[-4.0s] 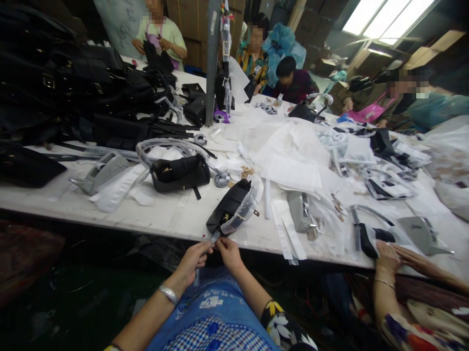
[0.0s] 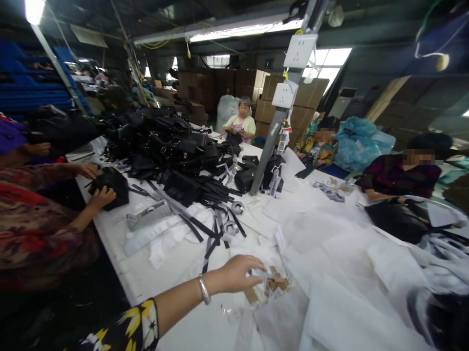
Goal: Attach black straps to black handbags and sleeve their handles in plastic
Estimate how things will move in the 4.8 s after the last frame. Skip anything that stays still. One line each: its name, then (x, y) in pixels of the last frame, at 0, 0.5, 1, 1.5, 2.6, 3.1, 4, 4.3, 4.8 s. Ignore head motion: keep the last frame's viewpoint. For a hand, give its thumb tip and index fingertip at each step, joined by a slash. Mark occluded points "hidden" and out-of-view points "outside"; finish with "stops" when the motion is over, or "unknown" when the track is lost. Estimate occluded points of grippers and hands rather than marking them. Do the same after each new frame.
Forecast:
black handbag with gold clasp: (181, 187) (181, 187) (190, 183) (200, 178) (224, 334) (226, 319) (219, 325) (219, 324) (220, 330)
left hand: (263, 282)/(270, 274) (181, 263)/(184, 251) (177, 264)/(184, 251) (180, 261)/(184, 250) (234, 306)/(234, 298) (226, 296)/(228, 276) (216, 333)/(211, 341) (199, 318)/(197, 328) (196, 255)/(200, 252)

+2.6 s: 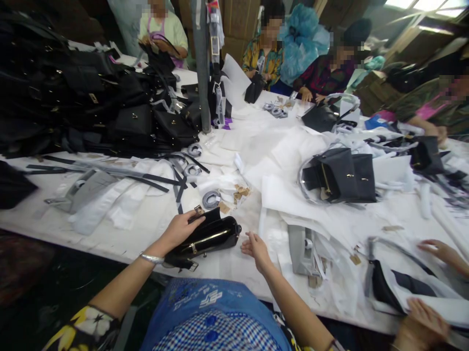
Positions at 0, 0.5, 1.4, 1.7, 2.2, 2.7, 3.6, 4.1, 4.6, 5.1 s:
black strap with plastic sleeve: (121, 173) (121, 173) (121, 173) (121, 173) (121, 173) (116, 171) (151, 198) (156, 226) (156, 250) (175, 260)
left hand: (205, 218)/(206, 215) (197, 216)/(197, 204) (199, 239)/(196, 245) (181, 238)/(182, 244) (162, 202)/(166, 199) (149, 175)/(147, 171) (157, 198)/(164, 202) (164, 232)/(170, 234) (213, 234)/(210, 237) (240, 235)/(235, 242)
right hand: (248, 231)/(244, 236) (215, 251)/(216, 255) (207, 225)/(210, 224) (212, 232)/(212, 230) (214, 255)/(206, 248) unknown

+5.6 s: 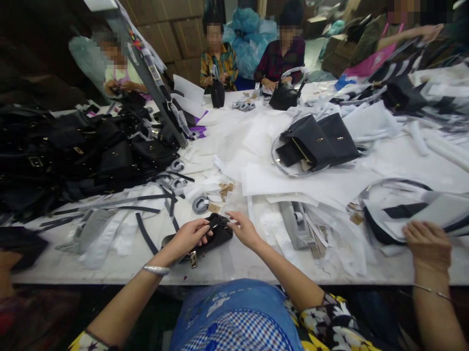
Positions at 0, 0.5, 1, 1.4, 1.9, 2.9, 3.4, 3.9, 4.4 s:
black handbag with gold clasp: (202, 240) (199, 247) (192, 248) (201, 248) (200, 247) (193, 250) stops
black strap with plastic sleeve: (161, 261) (164, 253) (165, 267) (162, 286) (152, 292) (159, 287) (166, 279) (170, 271) (172, 271)
left hand: (213, 226)/(213, 229) (216, 226)/(211, 235) (220, 232)/(218, 235) (220, 232)/(216, 238) (218, 236)/(220, 229) (227, 242)/(226, 237) stops
right hand: (227, 223)/(224, 214) (220, 236)/(218, 228) (221, 239)/(219, 233) (221, 240)/(219, 234) (221, 239)/(221, 233) (226, 236)/(228, 239) (227, 239)/(227, 241) (230, 240)/(229, 241) (245, 237)/(244, 237)

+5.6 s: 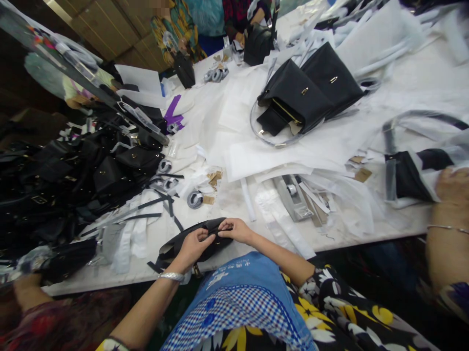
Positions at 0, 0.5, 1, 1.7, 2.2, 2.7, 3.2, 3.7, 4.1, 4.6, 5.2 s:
black handbag with gold clasp: (194, 245) (196, 241) (194, 242) (167, 260) (127, 299) (127, 299) (127, 299) (133, 299) (182, 258) (158, 273) (158, 274)
black strap with plastic sleeve: (172, 276) (168, 268) (167, 270) (164, 288) (162, 291) (180, 276) outside outside hidden (76, 337) (172, 296)
left hand: (217, 236)/(212, 236) (215, 235)/(210, 234) (215, 235)/(212, 232) (145, 251)/(154, 247) (160, 280)/(174, 275) (161, 273)/(164, 271) outside (108, 302)/(123, 276) (169, 271)/(172, 265) (114, 270)/(125, 250) (114, 270)/(122, 256)
right hand: (217, 234)/(219, 231) (218, 233)/(219, 230) (220, 233)/(219, 229) (189, 256)/(187, 247) (183, 280)/(186, 273) (185, 281)/(194, 268) outside outside unknown

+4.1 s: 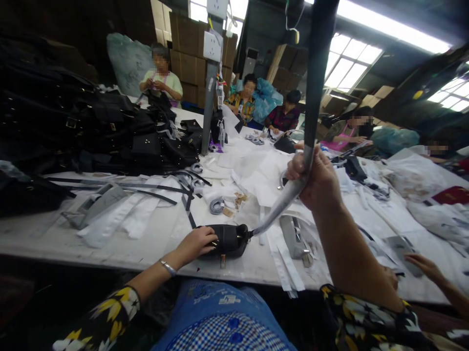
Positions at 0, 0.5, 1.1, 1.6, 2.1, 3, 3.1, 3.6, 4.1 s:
black handbag with gold clasp: (224, 241) (217, 240) (215, 241) (212, 240) (210, 241) (211, 242) (210, 240) (213, 243) (214, 245)
black strap with plastic sleeve: (302, 177) (283, 217) (257, 249) (261, 241) (265, 245) (268, 243) (266, 241) (249, 230) (228, 216)
left hand: (212, 246)/(218, 241) (191, 217)/(193, 209) (188, 218)/(187, 213) (195, 220)/(195, 211) (194, 223)/(198, 214) (194, 223)/(196, 214) (201, 226)/(204, 218) (213, 227)/(215, 222) (218, 227)/(218, 217)
right hand: (311, 145)/(295, 150) (260, 193)/(259, 201) (207, 220)/(206, 227) (210, 215)/(209, 221) (210, 226)/(215, 237) (211, 223)/(214, 231) (209, 217)/(209, 222) (200, 207)/(195, 207) (228, 207)/(226, 206)

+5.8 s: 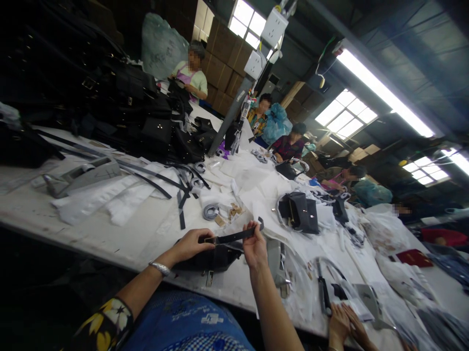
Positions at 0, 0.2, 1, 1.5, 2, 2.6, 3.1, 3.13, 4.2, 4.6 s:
black handbag with gold clasp: (209, 255) (207, 256) (205, 258) (203, 259) (202, 258) (199, 261) (206, 261) (206, 260) (205, 258) (207, 256)
black strap with plastic sleeve: (234, 237) (234, 235) (232, 232) (230, 237) (228, 239) (199, 246) (231, 221) (231, 221) (230, 267) (236, 246)
left hand: (215, 246)/(215, 243) (215, 241)/(217, 240) (212, 240)/(209, 237) (212, 242)/(209, 239) (213, 241)/(209, 239) (213, 243)/(209, 243) (209, 253)/(210, 240) (209, 253)/(210, 240) (205, 260)/(205, 248) (201, 258)/(206, 249)
right hand: (257, 222)/(254, 224) (239, 229)/(233, 228) (223, 232)/(221, 235) (221, 236)/(218, 237) (218, 238)/(216, 236) (215, 247)/(206, 239) (243, 206)/(241, 199) (246, 203)/(244, 196) (214, 242)/(225, 252) (237, 212)/(235, 220)

